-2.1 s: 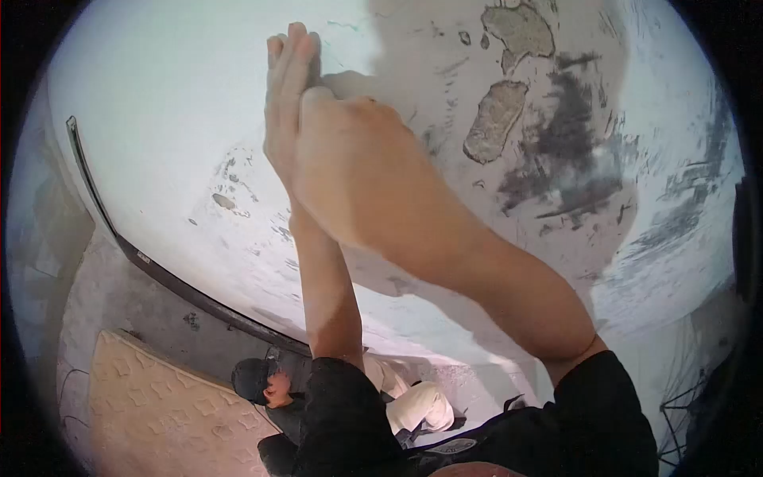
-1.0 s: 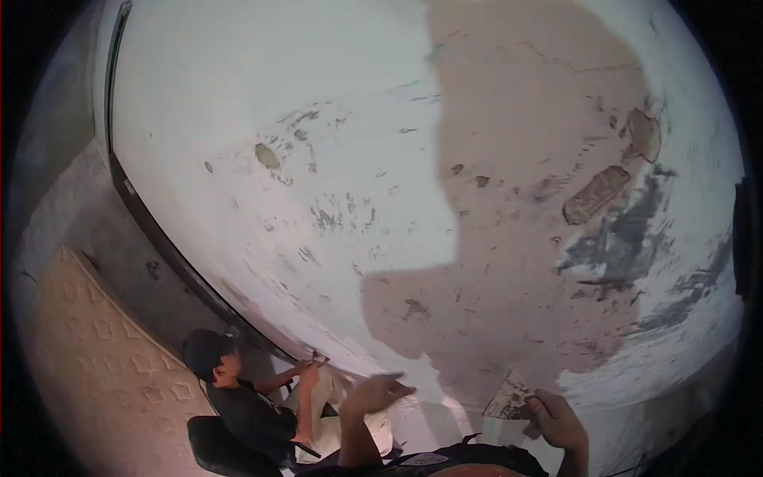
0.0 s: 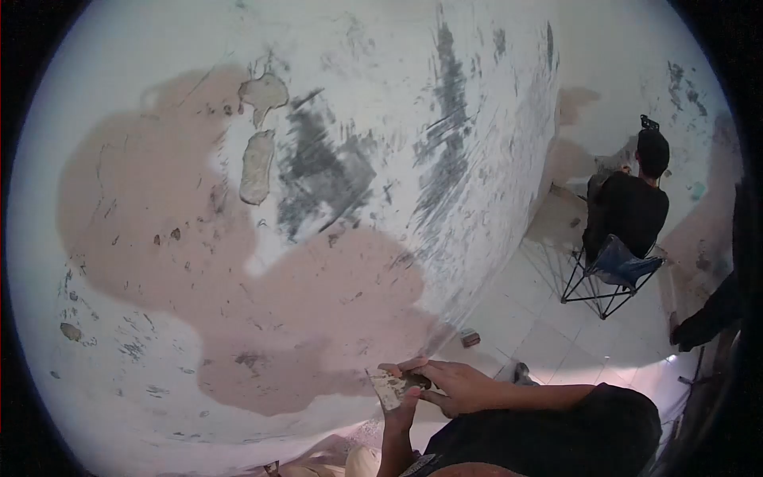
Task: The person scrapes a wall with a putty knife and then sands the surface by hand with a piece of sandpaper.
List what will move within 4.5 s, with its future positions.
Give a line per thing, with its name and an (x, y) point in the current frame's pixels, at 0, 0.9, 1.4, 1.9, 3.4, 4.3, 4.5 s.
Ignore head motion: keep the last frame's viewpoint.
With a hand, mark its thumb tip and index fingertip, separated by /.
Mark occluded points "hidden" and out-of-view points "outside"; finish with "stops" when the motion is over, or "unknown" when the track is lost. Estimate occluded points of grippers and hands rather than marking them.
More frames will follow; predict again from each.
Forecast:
metal putty knife: (403, 386) (606, 296) (603, 280) (513, 167) (424, 74) (427, 68) (423, 74)
left hand: (417, 386)/(400, 371) (590, 292)/(589, 295) (590, 272)/(588, 279) (510, 187)/(500, 150) (411, 64)/(421, 40) stops
right hand: (419, 396)/(413, 373) (611, 310)/(607, 326) (600, 301)/(599, 252) (512, 195)/(510, 136) (407, 76)/(414, 45) (411, 73)/(417, 36) (411, 82)/(413, 45)

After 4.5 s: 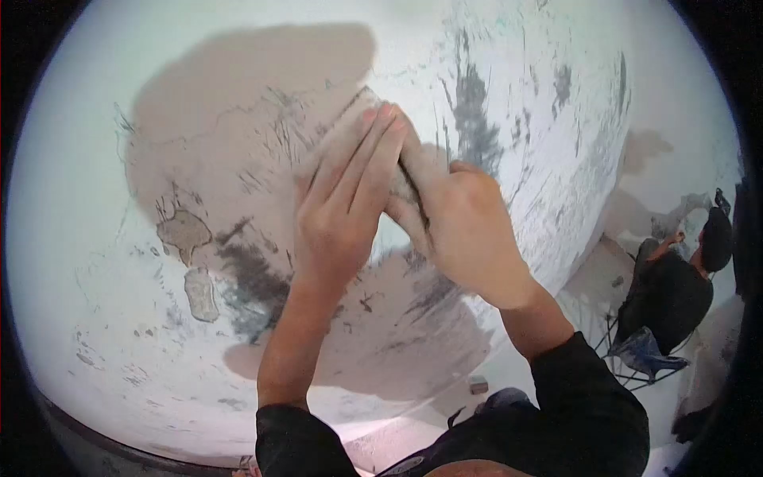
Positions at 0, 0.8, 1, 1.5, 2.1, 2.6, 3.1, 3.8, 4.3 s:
metal putty knife: (405, 185) (390, 175) (389, 172) (555, 231) (600, 250) (542, 342) (545, 336) (555, 335) (571, 325)
left hand: (385, 162)/(397, 121) (375, 160)/(373, 119) (372, 157)/(360, 108) (359, 123)/(251, 86) (542, 260)/(531, 242) (514, 342)/(537, 303) (490, 354)/(534, 301) (529, 359)/(535, 294) (544, 352)/(542, 290)
right hand: (387, 193)/(397, 124) (376, 192)/(377, 132) (378, 191)/(373, 114) (560, 254)/(565, 210) (610, 251)/(602, 247) (559, 344)/(559, 351) (596, 274)/(554, 302) (571, 345)/(559, 313) (583, 345)/(567, 304)

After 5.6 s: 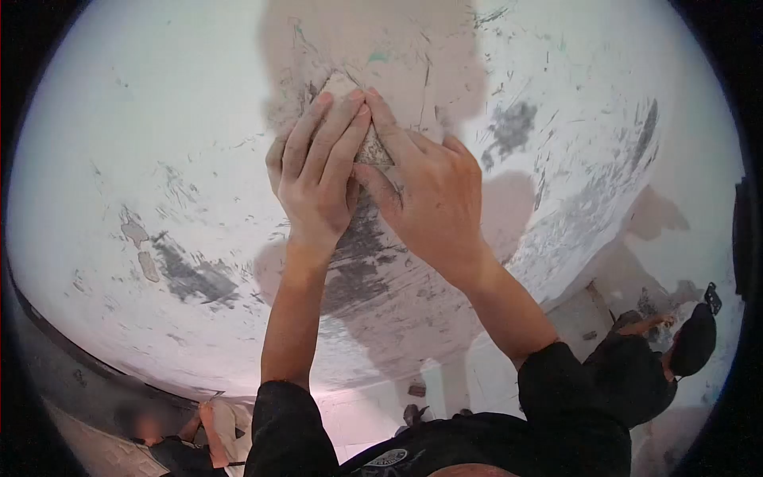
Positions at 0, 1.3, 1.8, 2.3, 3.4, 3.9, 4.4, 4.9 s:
metal putty knife: (371, 145) (366, 148) (370, 146) (366, 145) (354, 128) (345, 120) (333, 115) (336, 124)
left hand: (361, 143)/(362, 109) (361, 138)/(360, 114) (361, 136)/(359, 112) (355, 130)/(357, 107) (339, 120)/(334, 92) (328, 115)/(327, 84) (314, 116)/(308, 78) (311, 119)/(305, 82)
right hand: (357, 166)/(375, 94) (348, 169)/(369, 100) (350, 167)/(367, 93) (349, 156)/(364, 84) (336, 146)/(343, 73) (339, 131)/(329, 64) (320, 134)/(322, 64) (320, 139)/(327, 69)

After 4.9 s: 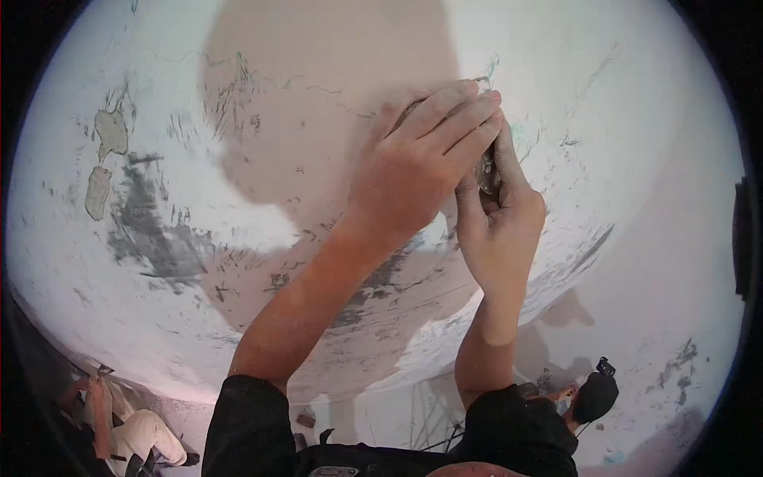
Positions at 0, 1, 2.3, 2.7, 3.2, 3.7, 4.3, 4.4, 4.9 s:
metal putty knife: (486, 172) (493, 179) (491, 167) (502, 172) (488, 209) (479, 376) (476, 393) (471, 402) (348, 443)
left hand: (469, 152)/(492, 122) (475, 155)/(499, 132) (479, 140)/(502, 106) (485, 139)/(512, 103) (459, 196)/(497, 152) (424, 242)/(432, 182) (344, 391)/(340, 380) (291, 387)/(291, 383) (318, 422)/(346, 419)
right hand: (457, 171)/(496, 120) (471, 176)/(499, 129) (471, 158)/(507, 113) (478, 155)/(510, 110) (459, 205)/(506, 154) (485, 391)/(463, 402) (486, 405)/(474, 420) (476, 414)/(466, 430) (356, 456)/(354, 432)

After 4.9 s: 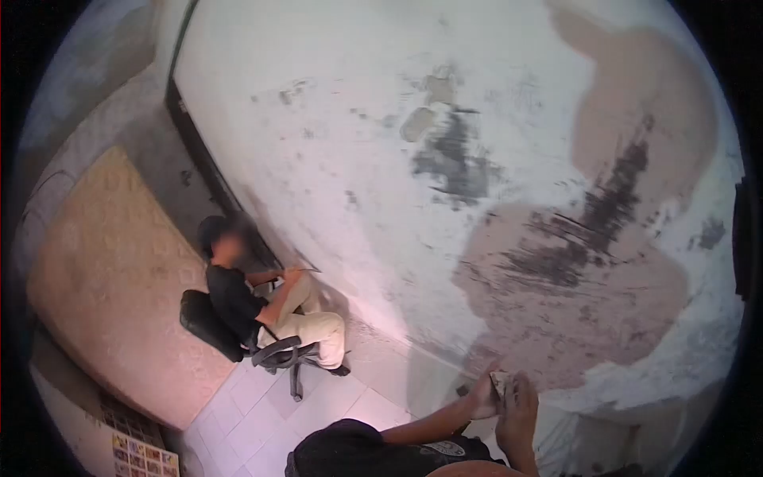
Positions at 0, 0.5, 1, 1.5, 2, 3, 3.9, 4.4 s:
metal putty knife: (504, 389) (370, 399) (337, 390) (473, 458) (586, 476) (735, 271) (736, 241) hidden
left hand: (496, 360)/(518, 369) (367, 379)/(363, 391) (337, 367)/(340, 382) (488, 438)/(481, 443) (591, 456)/(596, 444) unknown
right hand: (501, 402)/(517, 380) (374, 415)/(380, 392) (331, 419)/(354, 396) (471, 466)/(476, 460) outside unknown

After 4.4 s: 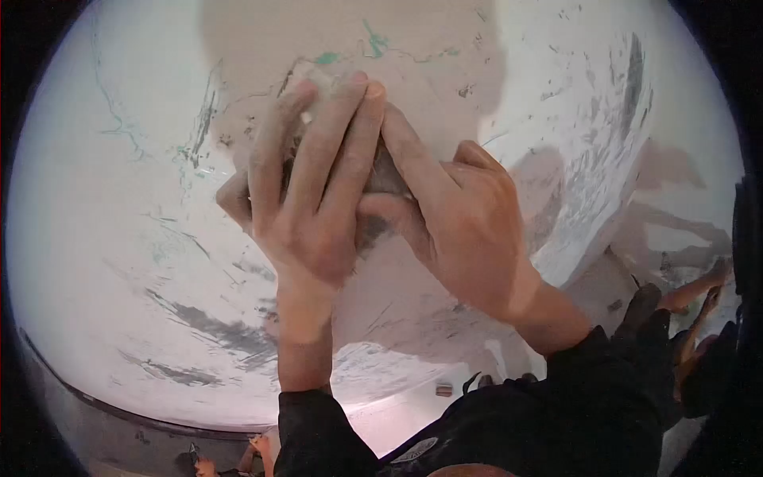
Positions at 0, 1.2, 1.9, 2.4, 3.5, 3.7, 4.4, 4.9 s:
metal putty knife: (384, 173) (391, 193) (365, 187) (360, 190) (343, 196) (337, 201) (346, 199) (350, 189)
left hand: (387, 159)/(378, 110) (391, 170)/(374, 116) (391, 174)/(354, 111) (386, 166)/(357, 109) (341, 183)/(311, 125) (384, 209)/(343, 117) (385, 170)/(338, 88) (363, 164)/(344, 95)
right hand: (371, 219)/(392, 120) (374, 233)/(386, 125) (364, 237)/(372, 139) (356, 232)/(377, 157) (348, 233)/(373, 168) (345, 240)/(360, 181) (339, 225)/(363, 172) (333, 222)/(351, 132)

